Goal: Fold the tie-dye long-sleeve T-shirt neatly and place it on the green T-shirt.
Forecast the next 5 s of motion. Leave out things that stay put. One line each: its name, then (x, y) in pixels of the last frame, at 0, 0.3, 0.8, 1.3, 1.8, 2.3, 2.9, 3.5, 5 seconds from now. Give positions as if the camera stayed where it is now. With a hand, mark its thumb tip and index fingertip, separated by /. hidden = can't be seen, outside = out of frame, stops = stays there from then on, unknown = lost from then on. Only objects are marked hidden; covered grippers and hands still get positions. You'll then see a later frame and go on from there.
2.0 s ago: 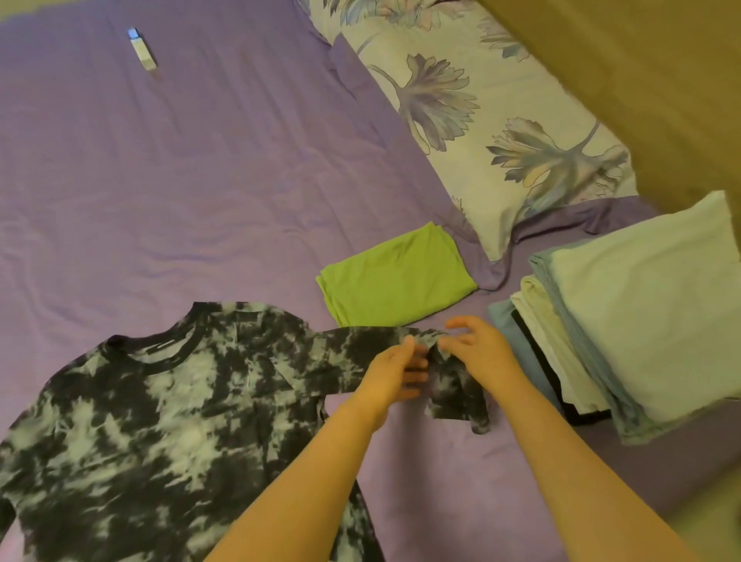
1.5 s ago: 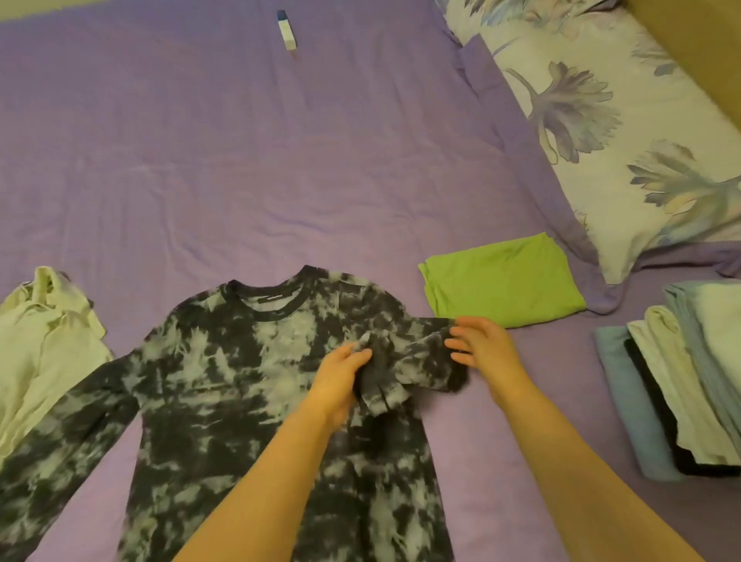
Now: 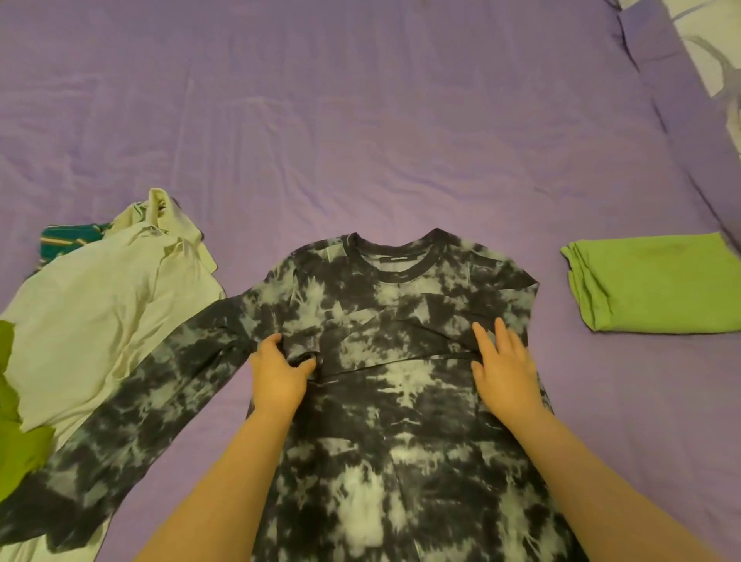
black and gray tie-dye long-sleeve T-shirt: (405, 429) (402, 429) (393, 433) (394, 413) (378, 409) (362, 415) (306, 462) (394, 410) (399, 421)
left hand: (310, 355)/(277, 335) (279, 332)/(291, 335) (287, 348)/(268, 336) (278, 338)/(256, 327) (200, 371)/(187, 347) (111, 432)/(71, 429) outside/(22, 363) (304, 270)/(339, 284) (375, 348)/(373, 315)
right hand: (475, 357)/(480, 320) (517, 362)/(501, 343) (386, 353)/(389, 339) (341, 320)/(341, 311) (290, 357)/(295, 325) (249, 362)/(264, 331) (140, 368)/(149, 328) (406, 320)/(399, 299) (437, 357)/(440, 325)

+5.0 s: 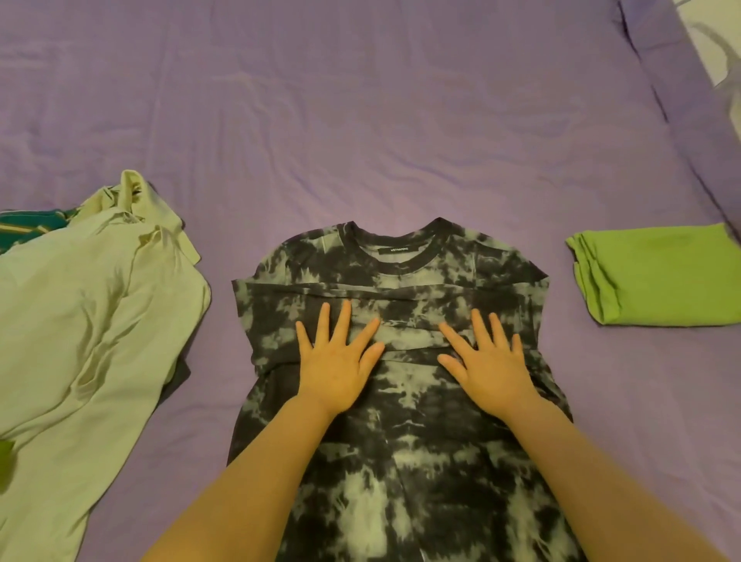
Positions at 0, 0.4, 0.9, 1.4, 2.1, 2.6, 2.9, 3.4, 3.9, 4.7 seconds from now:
black and gray tie-dye long-sleeve T-shirt: (403, 423) (406, 430) (407, 467) (407, 468) (424, 496) (409, 418) (395, 359) (403, 330) stops
left hand: (378, 345)/(374, 310) (364, 420)/(348, 370) outside outside outside (362, 413)/(346, 437) (344, 304)/(332, 321) (348, 220)/(348, 228) (418, 282)/(417, 257) (433, 299)/(429, 275)
right hand: (442, 354)/(444, 320) (456, 420)/(459, 376) outside outside outside (448, 445)/(449, 439) (456, 324)/(453, 325) (436, 237)/(439, 226) (464, 316)/(459, 286) (461, 295)/(469, 262)

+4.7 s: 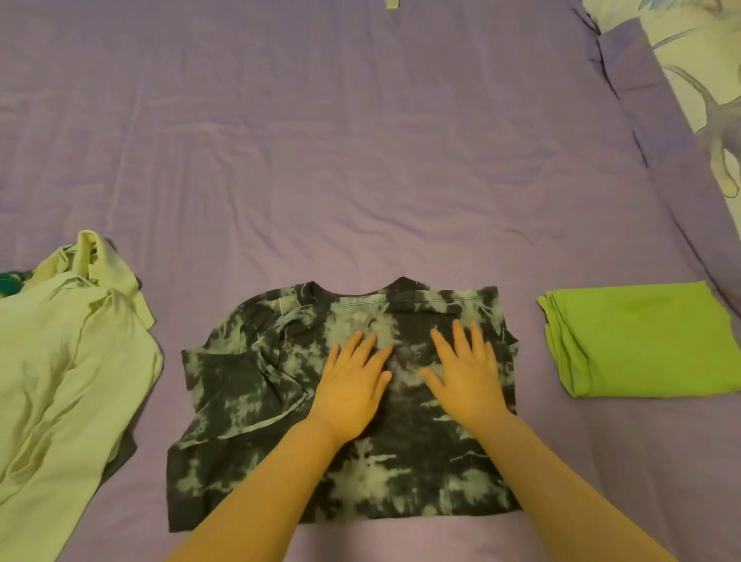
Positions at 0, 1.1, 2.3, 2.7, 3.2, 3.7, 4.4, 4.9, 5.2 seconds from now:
black and gray tie-dye long-sleeve T-shirt: (359, 408) (335, 393) (304, 413) (353, 415) (430, 396) (438, 396) (453, 472) (447, 408) (436, 388)
left hand: (389, 369)/(388, 340) (171, 328)/(183, 318) (152, 500)/(166, 493) (311, 492)/(327, 462) (491, 473)/(502, 458) (433, 461)/(429, 440) (379, 554)/(380, 551) (375, 389)/(383, 384) (390, 382)/(376, 350)
right hand: (421, 362)/(432, 323) (254, 348)/(271, 310) (199, 353)/(212, 335) (336, 326)/(341, 299) (495, 354)/(488, 326) (471, 426)/(523, 380) (531, 536)/(529, 510) (517, 397)/(513, 391) (480, 380)/(505, 343)

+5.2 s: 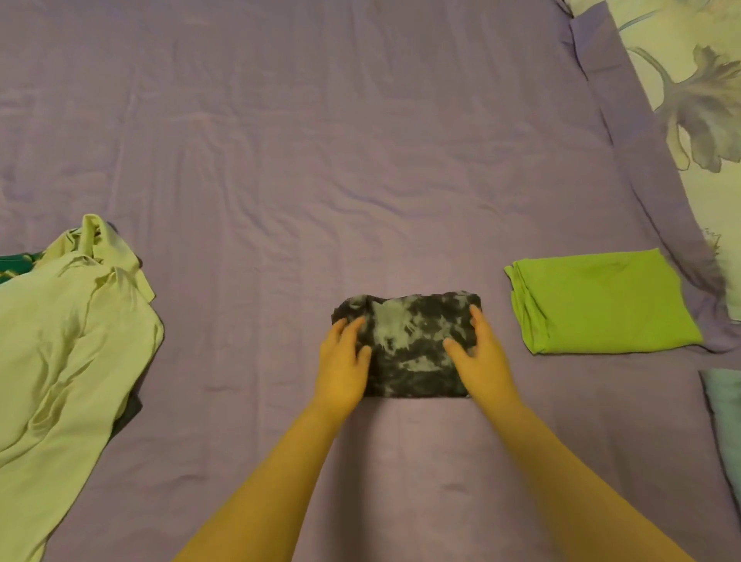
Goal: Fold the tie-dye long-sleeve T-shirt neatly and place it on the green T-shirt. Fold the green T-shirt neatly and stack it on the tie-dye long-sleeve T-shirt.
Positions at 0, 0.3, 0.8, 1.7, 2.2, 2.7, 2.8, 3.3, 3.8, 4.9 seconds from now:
black and gray tie-dye long-sleeve T-shirt: (408, 345) (408, 344) (408, 352) (608, 298) (601, 303) (611, 301) stops
left hand: (366, 341)/(356, 314) (384, 336)/(366, 300) (358, 323)/(352, 341) (548, 269)/(525, 262) (558, 311)/(535, 279) (480, 329)/(460, 312) (446, 346)/(430, 333) (155, 556)/(169, 529) outside outside
right hand: (447, 337)/(472, 306) (430, 335)/(444, 301) (457, 332)/(462, 341) (678, 278)/(701, 270) (588, 298)/(611, 277) (526, 327)/(521, 306) (504, 343)/(495, 322) (234, 512)/(242, 467) outside outside

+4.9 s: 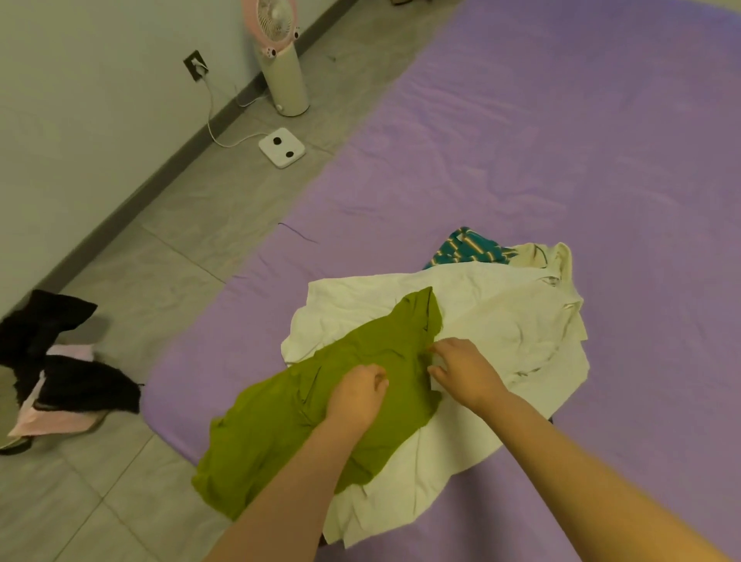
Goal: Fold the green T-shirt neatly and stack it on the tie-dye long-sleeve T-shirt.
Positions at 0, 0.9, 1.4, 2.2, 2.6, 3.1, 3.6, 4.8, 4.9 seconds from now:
olive green T-shirt: (324, 400) (343, 403) (271, 471) hidden hidden hidden hidden outside outside
left hand: (385, 374)/(384, 367) (385, 312)/(382, 314) (306, 222)/(309, 216) unknown
right hand: (429, 361)/(427, 347) (404, 307)/(409, 317) (372, 320)/(394, 330) unknown

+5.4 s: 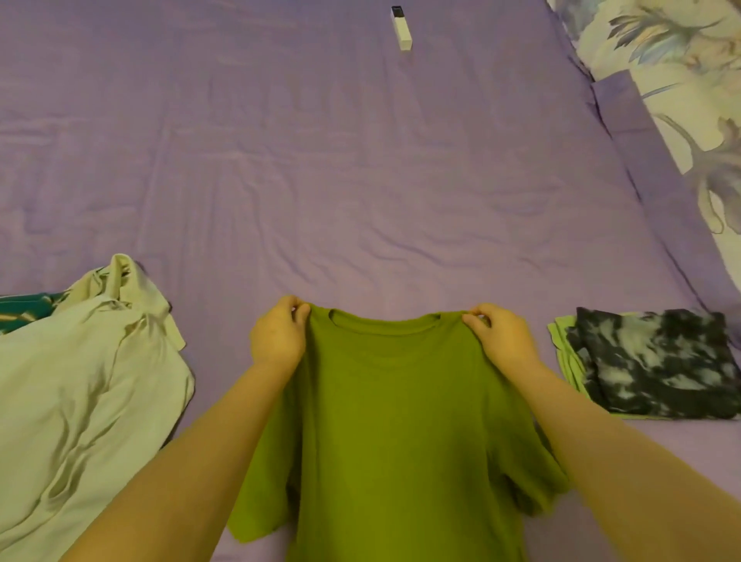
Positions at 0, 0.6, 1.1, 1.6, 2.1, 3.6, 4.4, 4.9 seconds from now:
olive green T-shirt: (399, 475) (398, 465) (418, 469) (413, 462) (421, 472) (398, 491) (357, 476) (349, 489)
left hand: (301, 303)/(298, 311) (456, 364)/(464, 350) (470, 348)/(456, 308) (534, 391)/(522, 363) (494, 367)/(511, 377) (259, 434)/(245, 427) (203, 463)/(196, 463) (133, 411)/(144, 409)
right hand: (466, 314)/(467, 317) (503, 392)/(514, 371) (566, 394)/(589, 400) (595, 399)/(613, 403) (577, 397)/(588, 369) (314, 425)/(317, 393) (250, 323)/(257, 325) (243, 417)/(246, 382)

